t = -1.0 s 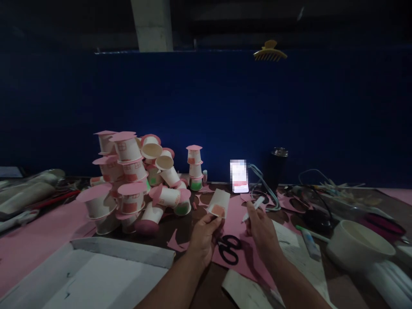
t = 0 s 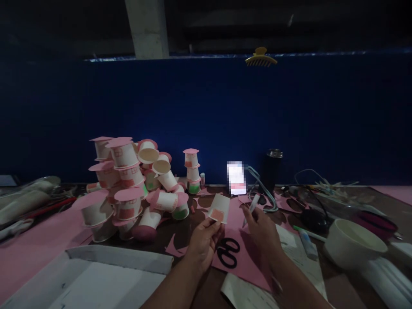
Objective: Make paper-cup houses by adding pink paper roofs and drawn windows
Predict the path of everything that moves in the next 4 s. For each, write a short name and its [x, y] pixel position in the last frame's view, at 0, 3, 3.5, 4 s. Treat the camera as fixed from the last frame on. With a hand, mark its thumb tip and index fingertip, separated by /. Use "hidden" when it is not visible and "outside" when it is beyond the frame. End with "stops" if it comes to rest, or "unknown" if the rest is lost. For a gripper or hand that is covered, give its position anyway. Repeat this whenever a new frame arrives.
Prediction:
white paper cup with a drawn pink door: [220, 209] [227, 210] [229, 214] [223, 217]
white marker pen with a pink end: [254, 203] hidden hidden [241, 219]
left hand: [221, 222]/[218, 217] [177, 185]/[187, 187] [172, 189]/[180, 188] [217, 214]/[224, 210]

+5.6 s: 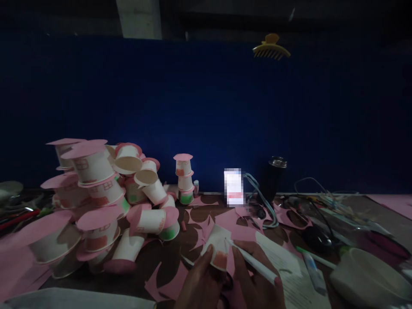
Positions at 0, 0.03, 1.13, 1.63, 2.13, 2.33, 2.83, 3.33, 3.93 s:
right hand: [234, 262]/[227, 247] [234, 262]/[227, 246] [237, 254]/[232, 248] [239, 254]/[232, 249] [242, 255]/[232, 249] [240, 253]/[232, 249] [238, 255]/[231, 248] stops

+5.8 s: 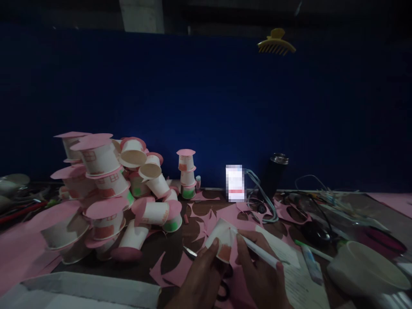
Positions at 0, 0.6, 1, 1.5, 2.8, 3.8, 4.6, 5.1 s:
right hand: [241, 244]/[235, 237] [240, 246]/[234, 240] [235, 247]/[233, 241] [232, 255]/[230, 241] [243, 240]/[241, 240] stops

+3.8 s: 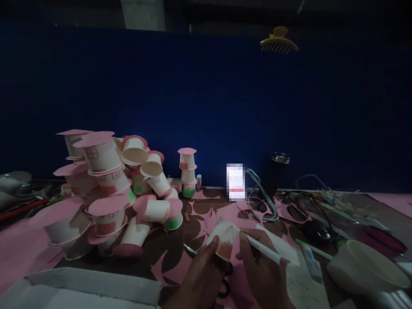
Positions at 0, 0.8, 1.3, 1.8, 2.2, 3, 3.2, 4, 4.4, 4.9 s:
white marker pen with a pink end: [261, 247] [262, 248] [262, 249] [259, 249] [258, 250] [256, 254] [255, 253] [256, 251] [268, 254] [247, 241]
left hand: [218, 236]/[230, 236] [217, 235]/[229, 231] [217, 234]/[229, 232] [216, 235]/[226, 231] [216, 235]/[225, 232] [218, 238]/[223, 233] [219, 237]/[225, 234] [215, 235]/[223, 230] stops
right hand: [243, 237]/[242, 235] [243, 238]/[241, 237] [241, 237]/[239, 239] [240, 240]/[236, 242] [239, 242]/[233, 246] [236, 246]/[233, 243] [236, 246]/[232, 244] [240, 249]/[229, 243] [253, 234]/[251, 220] [234, 236]/[231, 225]

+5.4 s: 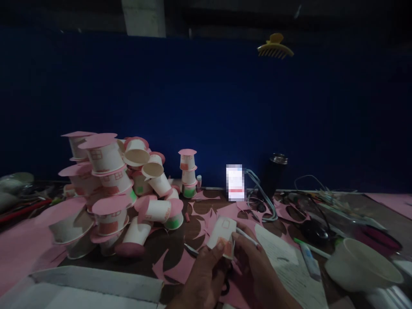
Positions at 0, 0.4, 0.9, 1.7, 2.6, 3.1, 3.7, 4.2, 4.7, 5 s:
white marker pen with a pink end: [247, 238] [244, 240] [260, 248] [256, 251] [258, 252] [256, 251] [254, 252] [252, 252] stops
right hand: [236, 233]/[230, 225] [233, 235]/[228, 223] [245, 234]/[244, 220] [239, 243]/[236, 237] [241, 243]/[237, 238] [238, 241]/[236, 236] [239, 243]/[234, 241] stops

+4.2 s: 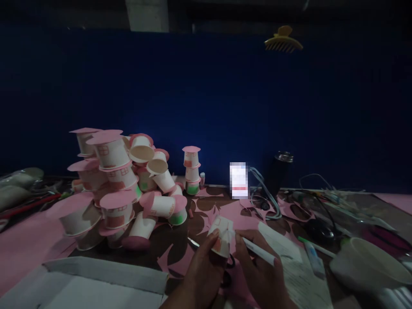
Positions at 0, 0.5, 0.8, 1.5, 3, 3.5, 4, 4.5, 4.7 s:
white marker pen with a pink end: [256, 249] [256, 250] [255, 248] [266, 248] [265, 246] [264, 246] [265, 248] [246, 233] [247, 235]
right hand: [240, 242]/[235, 239] [241, 243]/[235, 240] [241, 241]/[236, 239] [246, 235]/[243, 233] [245, 235]/[243, 234] [245, 235]/[243, 234] [246, 235]/[244, 233] [240, 231]/[236, 217] [236, 234]/[234, 219]

